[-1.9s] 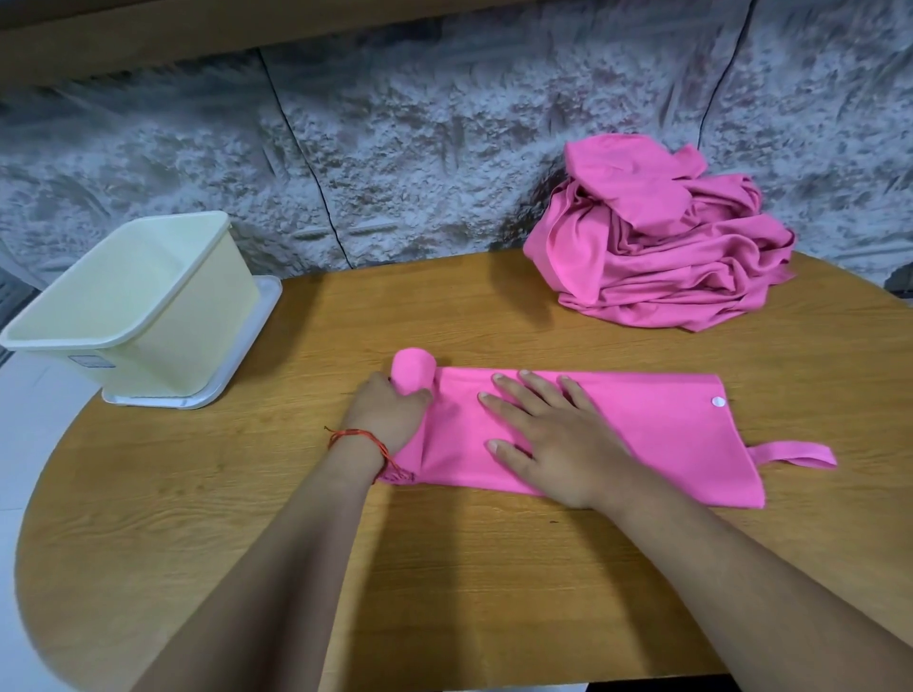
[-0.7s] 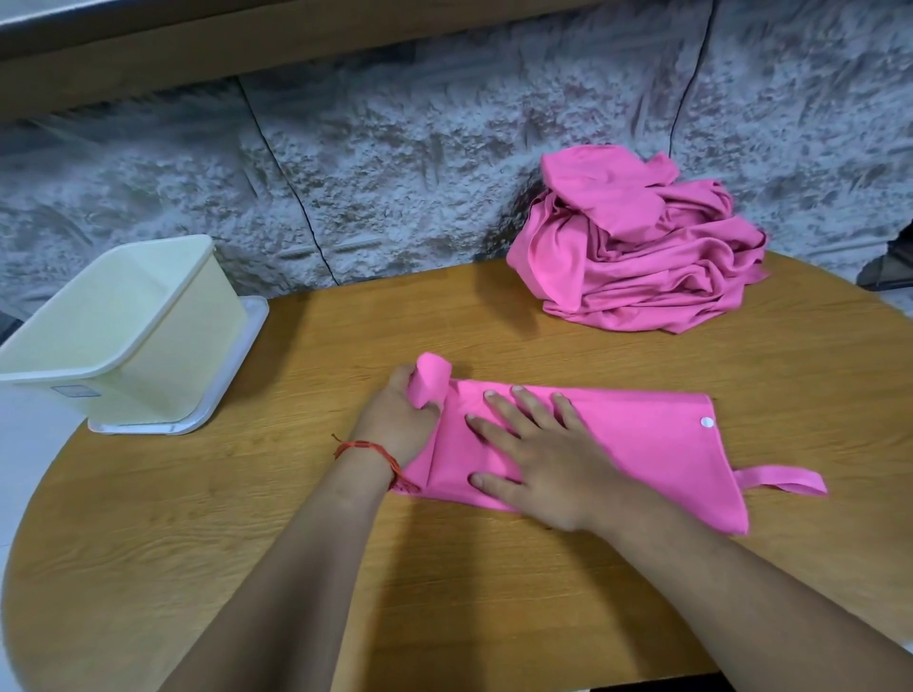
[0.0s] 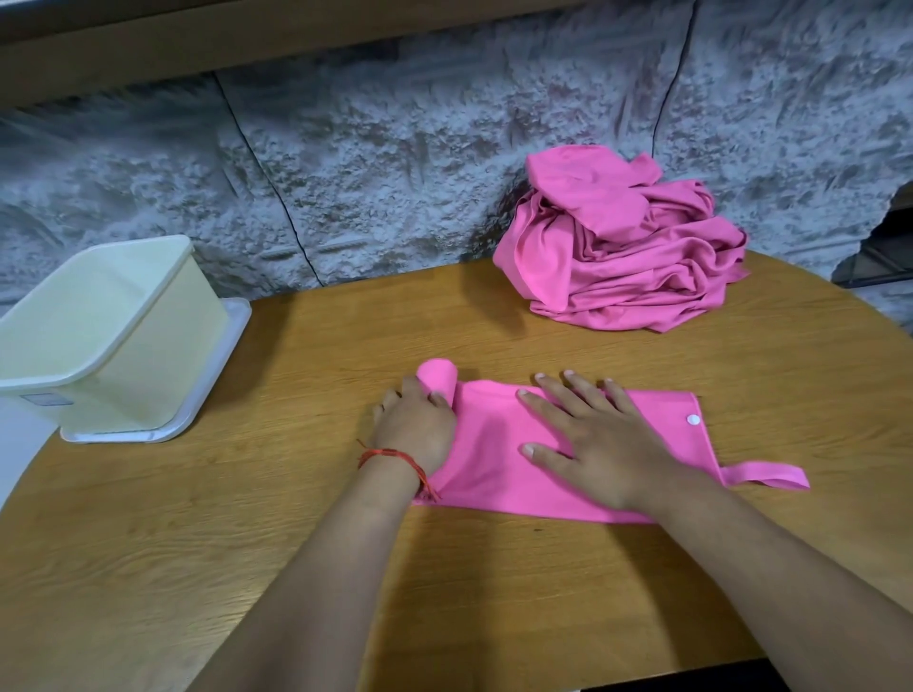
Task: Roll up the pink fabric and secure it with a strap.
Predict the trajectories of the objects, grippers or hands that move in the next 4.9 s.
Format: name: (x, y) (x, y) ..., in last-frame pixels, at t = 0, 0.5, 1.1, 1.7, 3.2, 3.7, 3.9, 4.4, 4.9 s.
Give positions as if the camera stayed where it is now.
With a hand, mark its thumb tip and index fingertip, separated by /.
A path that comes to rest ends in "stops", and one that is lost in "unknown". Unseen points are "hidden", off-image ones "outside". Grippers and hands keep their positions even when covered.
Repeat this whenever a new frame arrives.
pink fabric with strap and white snap: (506, 449) (517, 454) (516, 447) (522, 449) (458, 454) (457, 440) (455, 439) (451, 427) (448, 426)
left hand: (433, 389)/(416, 383) (475, 387)/(429, 394) (497, 397)/(471, 414) (492, 377)/(469, 383) (421, 487)/(424, 491) (418, 457)/(418, 452) (399, 445)/(404, 473) (399, 432)/(415, 445) (429, 444)/(414, 441)
right hand: (529, 443)/(525, 384) (533, 445)/(529, 386) (533, 445)/(528, 386) (533, 446)/(530, 387) (454, 548)/(453, 471) (467, 511)/(478, 461) (467, 499)/(480, 451) (466, 429)/(481, 446) (489, 395)/(500, 424)

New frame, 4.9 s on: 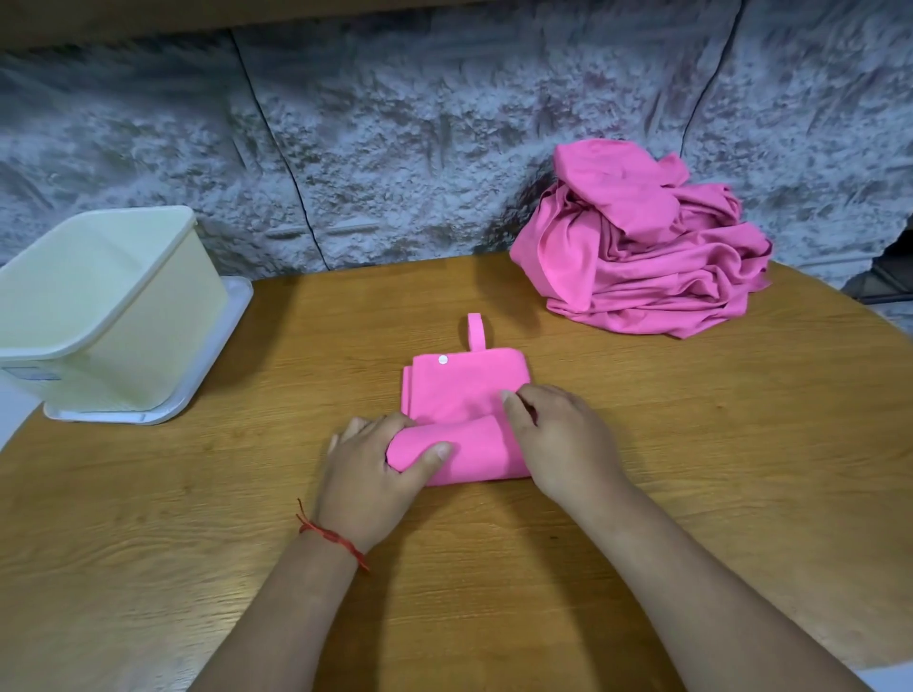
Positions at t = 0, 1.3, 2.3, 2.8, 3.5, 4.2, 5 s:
pink fabric with strap and white snap: (464, 424) (461, 440) (468, 448) (484, 429) (502, 432) (484, 474) (380, 548)
left hand: (446, 442)/(426, 437) (421, 399)/(431, 428) (429, 381)/(420, 429) (470, 456)/(469, 411) (481, 466)/(477, 405) (508, 546)/(463, 480) (448, 565)/(397, 504)
right hand: (508, 394)/(517, 424) (464, 481)/(467, 404) (474, 484)/(484, 414) (471, 467)/(481, 417) (494, 468)/(517, 403) (476, 512)/(487, 424) (460, 579)/(452, 555)

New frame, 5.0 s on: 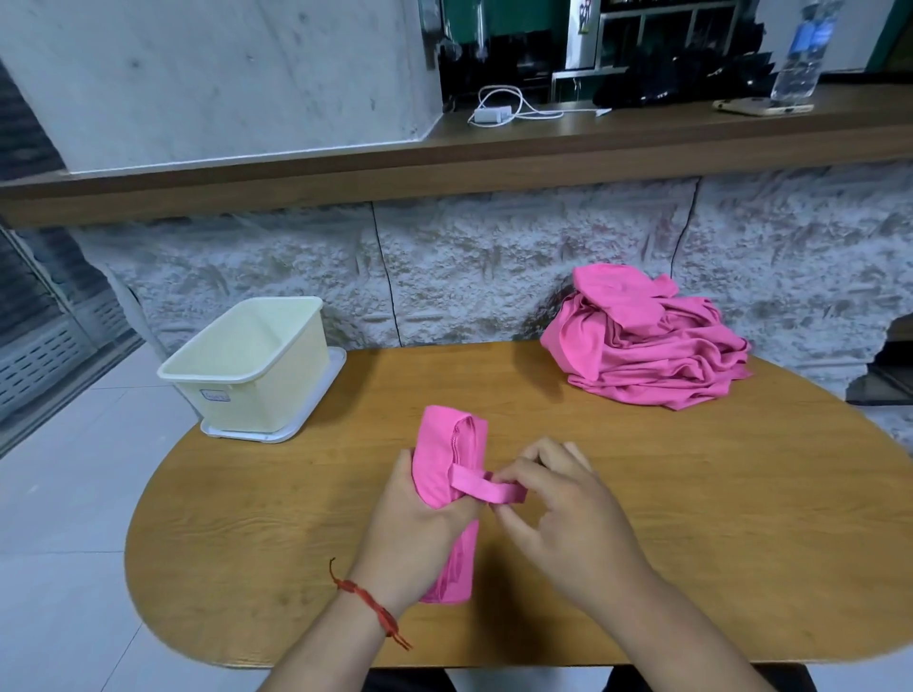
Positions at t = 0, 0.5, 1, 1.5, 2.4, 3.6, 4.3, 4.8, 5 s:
pink fabric with strap and white snap: (451, 482) (451, 490) (456, 496) (489, 571) (496, 553) (484, 438) (464, 461) (420, 452) (382, 436)
left hand: (489, 496)/(460, 464) (458, 526)/(429, 474) (454, 525)/(428, 469) (490, 596)/(480, 505) (512, 593)/(456, 592) (460, 472)/(468, 467) (412, 398)/(377, 374) (377, 404)/(367, 385) (353, 393)/(353, 394)
right hand: (496, 503)/(492, 487) (558, 432)/(555, 466) (475, 486)/(507, 438) (463, 541)/(476, 532) (475, 494)/(474, 498) (508, 446)/(468, 455) (498, 449)/(511, 467) (440, 456)/(448, 435) (394, 472)/(395, 399)

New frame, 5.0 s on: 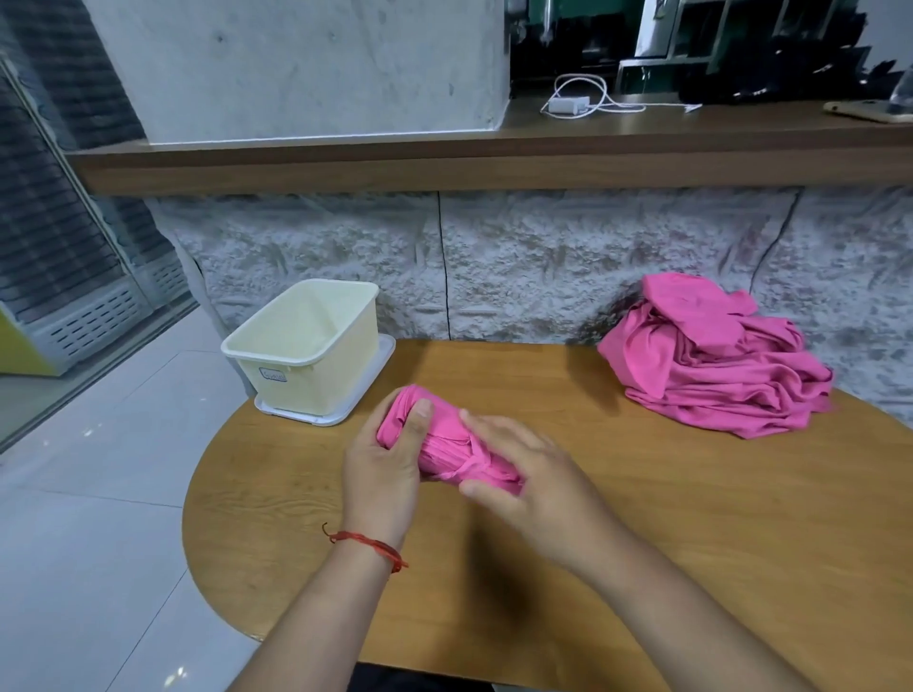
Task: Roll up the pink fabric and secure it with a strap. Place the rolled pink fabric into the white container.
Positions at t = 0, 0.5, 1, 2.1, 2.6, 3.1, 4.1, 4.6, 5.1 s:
pink fabric with strap and white snap: (449, 442) (345, 353) (291, 284) (331, 341) (333, 341) (330, 330) (322, 332) stops
pile of pink fabric: (713, 358) (713, 358) (713, 358) (713, 358) (713, 358) (713, 358) (713, 358) (683, 381) (646, 406)
left hand: (425, 396)/(419, 393) (284, 322)/(325, 327) (237, 333)/(221, 319) (250, 350)/(248, 338) (250, 351)/(249, 340) (258, 345)/(250, 332) (598, 362)/(601, 323) (709, 347)/(658, 304) (648, 396)/(624, 355)
right hand: (461, 482)/(465, 405) (352, 371)/(351, 307) (283, 294)/(289, 268) (329, 344)/(335, 323) (353, 343)/(315, 319) (336, 311)/(323, 312) (666, 361)/(682, 312) (729, 314)/(754, 321) (684, 369)/(702, 357)

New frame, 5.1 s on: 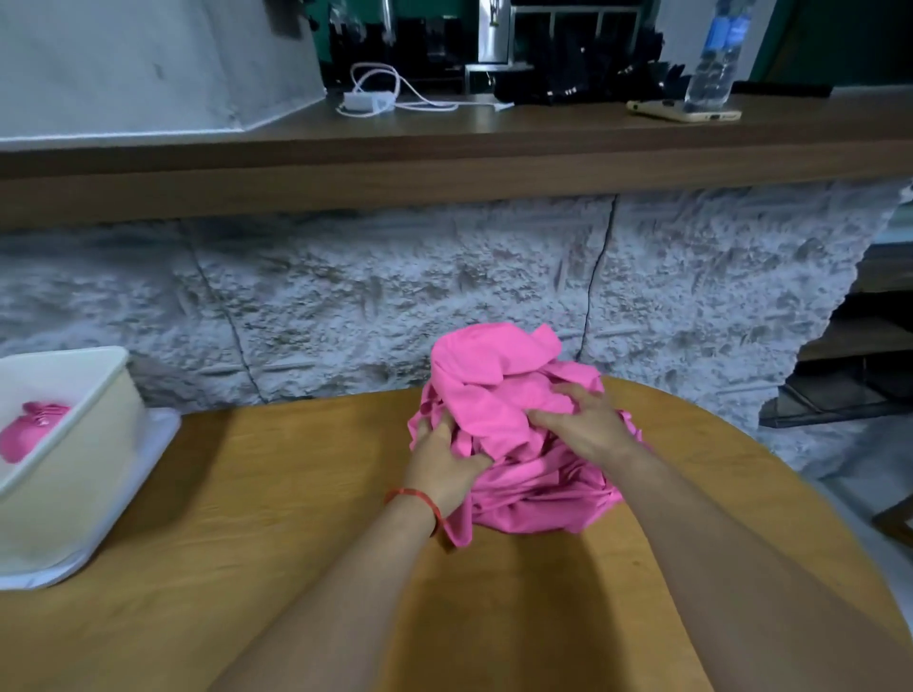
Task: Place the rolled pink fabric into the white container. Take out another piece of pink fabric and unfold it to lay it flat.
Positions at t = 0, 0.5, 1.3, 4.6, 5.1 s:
pile of pink fabric: (516, 431) (370, 523) (24, 681) outside outside
pink fabric sheet with strap: hidden hidden hidden (512, 639) (592, 645)
left hand: (488, 457)/(460, 405) (260, 677)/(224, 600) outside (421, 576)/(455, 590) (435, 638)/(461, 659)
right hand: (525, 415)/(547, 392) (317, 589)/(363, 516) outside (542, 522)/(549, 530) (739, 481)/(712, 452)

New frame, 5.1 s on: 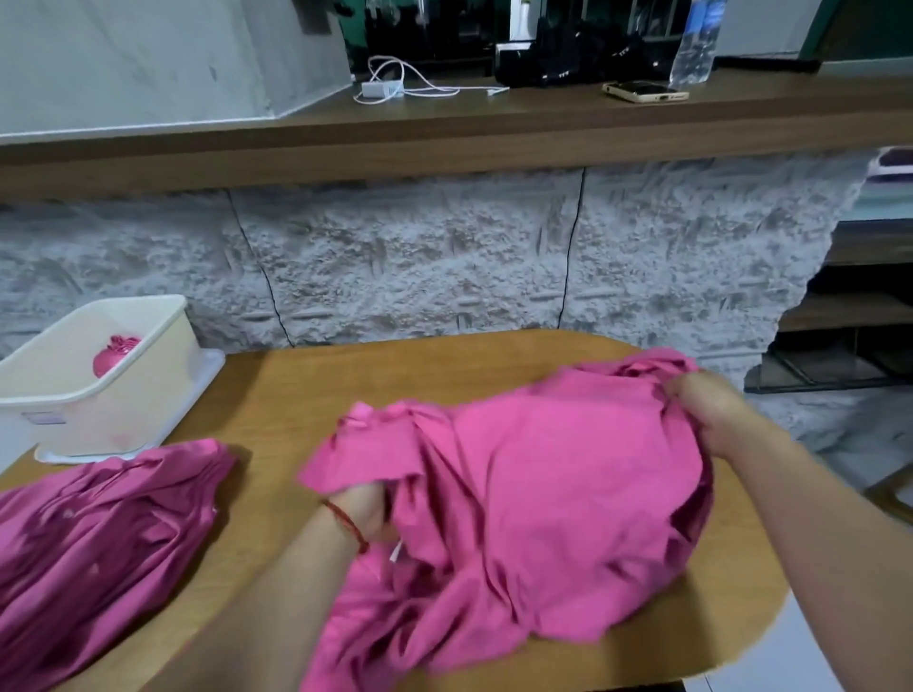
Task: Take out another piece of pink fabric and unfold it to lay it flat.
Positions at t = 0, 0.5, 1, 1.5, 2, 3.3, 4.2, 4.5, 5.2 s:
pink fabric sheet with strap: (521, 514) (532, 550) (511, 497) (528, 505) (482, 481) (480, 450) (498, 501) (494, 503) (508, 488)
left hand: (404, 499)/(419, 509) (318, 484)/(330, 493) (288, 392)/(304, 379) (407, 410)/(410, 393) (404, 435)/(393, 397) (328, 450)/(327, 442) (430, 507)/(458, 488) (444, 461)/(436, 423) (328, 458)/(333, 457)
right hand: (660, 405)/(641, 383) (629, 459)/(651, 492) (679, 344)/(653, 329) (607, 367)/(604, 370) (653, 417)/(638, 408) (650, 291)/(665, 295) (548, 527)/(560, 516) (547, 571)/(563, 588) (578, 436)/(587, 408)

